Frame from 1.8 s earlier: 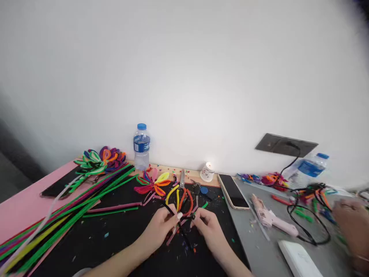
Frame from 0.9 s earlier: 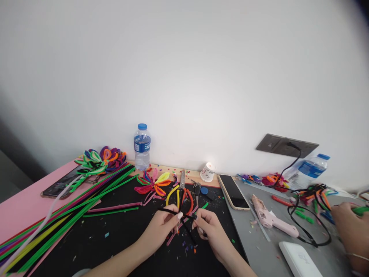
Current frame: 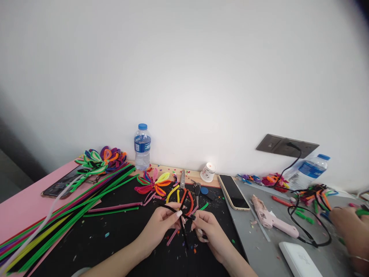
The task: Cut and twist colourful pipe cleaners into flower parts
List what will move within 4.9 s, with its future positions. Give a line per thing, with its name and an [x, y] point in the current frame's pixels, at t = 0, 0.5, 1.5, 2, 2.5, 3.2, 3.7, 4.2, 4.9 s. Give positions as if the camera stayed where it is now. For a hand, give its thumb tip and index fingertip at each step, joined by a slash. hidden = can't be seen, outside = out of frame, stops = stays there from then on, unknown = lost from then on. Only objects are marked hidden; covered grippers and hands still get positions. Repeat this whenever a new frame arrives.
black pipe cleaner bundle: [183, 218] [185, 218] [185, 229] [185, 233] [180, 219] [181, 224] [177, 214] [179, 209] [180, 209]
left hand: [183, 212]/[186, 210] [180, 218]/[187, 211] [188, 229]/[186, 224] [190, 235]/[184, 240] [178, 206]/[177, 212] [183, 211]/[176, 220] [176, 204]/[171, 212] stops
right hand: [192, 216]/[194, 228] [194, 214]/[196, 226] [193, 217]/[196, 228] [193, 218]/[195, 229] [190, 231]/[189, 223] [185, 231]/[182, 228] [183, 213]/[180, 216] [182, 205]/[184, 212] [192, 200]/[190, 213]

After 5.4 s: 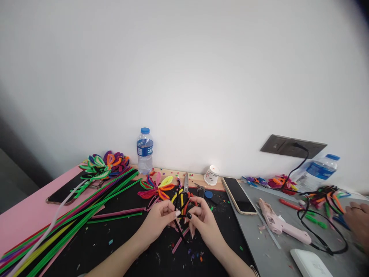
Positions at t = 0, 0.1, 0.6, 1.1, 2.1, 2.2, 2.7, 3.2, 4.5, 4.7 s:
left hand: [182, 212]/[175, 215] [182, 213]/[175, 216] [183, 216]/[177, 218] [184, 217]/[177, 219] [179, 210]/[178, 216] [180, 211]/[179, 219] [184, 219]/[181, 235] [188, 229]/[179, 249] [187, 224]/[185, 235] [182, 212]/[183, 217]
right hand: [189, 212]/[191, 202] [187, 214]/[190, 203] [191, 209]/[195, 215] [192, 208]/[197, 216] [189, 210]/[189, 223] [190, 209]/[190, 222] [190, 210]/[190, 221] [188, 212]/[193, 223] [190, 211]/[193, 221] [191, 209]/[193, 220]

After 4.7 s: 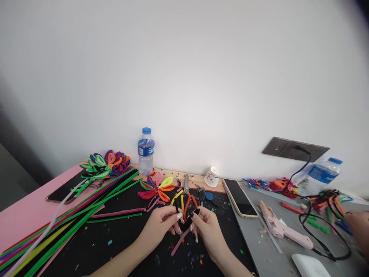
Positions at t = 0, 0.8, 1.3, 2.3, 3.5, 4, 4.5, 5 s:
black pipe cleaner bundle: [186, 222] [183, 227] [184, 228] [186, 229] [188, 223] [187, 217] [188, 214] [187, 213]
left hand: [182, 214]/[183, 219] [180, 222]/[181, 234] [181, 224]/[182, 234] [183, 224]/[183, 235] [177, 214]/[180, 208] [183, 225]/[189, 218] [181, 222]/[185, 219] [179, 216]/[183, 219]
right hand: [191, 211]/[193, 221] [183, 218]/[189, 226] [185, 217]/[188, 222] [188, 213]/[192, 221] [194, 209]/[197, 217] [196, 208]/[196, 213] [194, 209]/[196, 213] [193, 210]/[196, 216]

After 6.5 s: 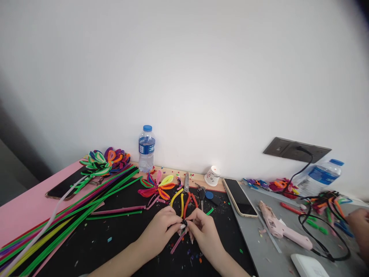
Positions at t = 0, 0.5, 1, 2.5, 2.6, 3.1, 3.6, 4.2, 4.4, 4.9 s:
left hand: [183, 222]/[181, 234] [182, 223]/[180, 238] [182, 224]/[181, 242] [183, 224]/[182, 241] [183, 224]/[182, 241] [184, 227]/[183, 244] [184, 224]/[182, 240] [189, 236]/[184, 255] [188, 236]/[185, 252] [184, 232]/[181, 251]
right hand: [185, 220]/[188, 226] [190, 222]/[191, 228] [190, 222]/[194, 231] [190, 219]/[196, 228] [190, 220]/[196, 229] [187, 222]/[189, 228] [188, 220]/[194, 230] [185, 226]/[194, 236] stops

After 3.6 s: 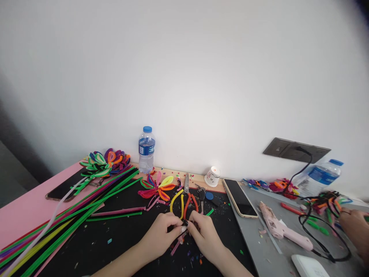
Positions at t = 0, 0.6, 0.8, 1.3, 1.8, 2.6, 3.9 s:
black pipe cleaner bundle: [185, 223] [184, 230] [184, 228] [184, 226] [185, 229] [188, 223] [174, 200]
scissors with yellow and red handles: [186, 196] [186, 196] [186, 196] [186, 196] [186, 196] [186, 196] [197, 205]
left hand: [184, 225]/[182, 241] [189, 237]/[185, 256] [189, 238]/[185, 253] [184, 233]/[181, 252] [183, 233]/[179, 247] [188, 228]/[187, 245] [173, 204]/[174, 218]
right hand: [188, 221]/[194, 231] [186, 228]/[194, 237] [187, 227]/[192, 239] [185, 226]/[195, 240] [188, 224]/[195, 236] [188, 221]/[191, 234] [203, 218]/[206, 211]

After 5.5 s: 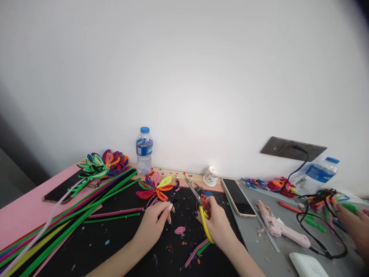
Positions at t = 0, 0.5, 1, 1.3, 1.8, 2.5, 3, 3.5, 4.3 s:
scissors with yellow and red handles: [201, 204] [196, 216] [193, 219] [192, 219] [195, 220] [193, 219] [191, 221] [190, 221] [193, 223]
left hand: [171, 205]/[172, 218] [170, 205]/[170, 218] [171, 206]/[169, 221] [171, 206]/[169, 221] [175, 206]/[174, 219] [176, 212]/[175, 204] [167, 206]/[171, 206] [167, 205]/[171, 207] [173, 209]/[169, 214]
right hand: [200, 213]/[204, 208] [195, 225]/[202, 226] [192, 230]/[199, 229] [192, 230]/[201, 232] [194, 230]/[205, 230] [193, 228]/[200, 233] [190, 230]/[199, 237] [189, 231]/[198, 238] [194, 234]/[204, 235]

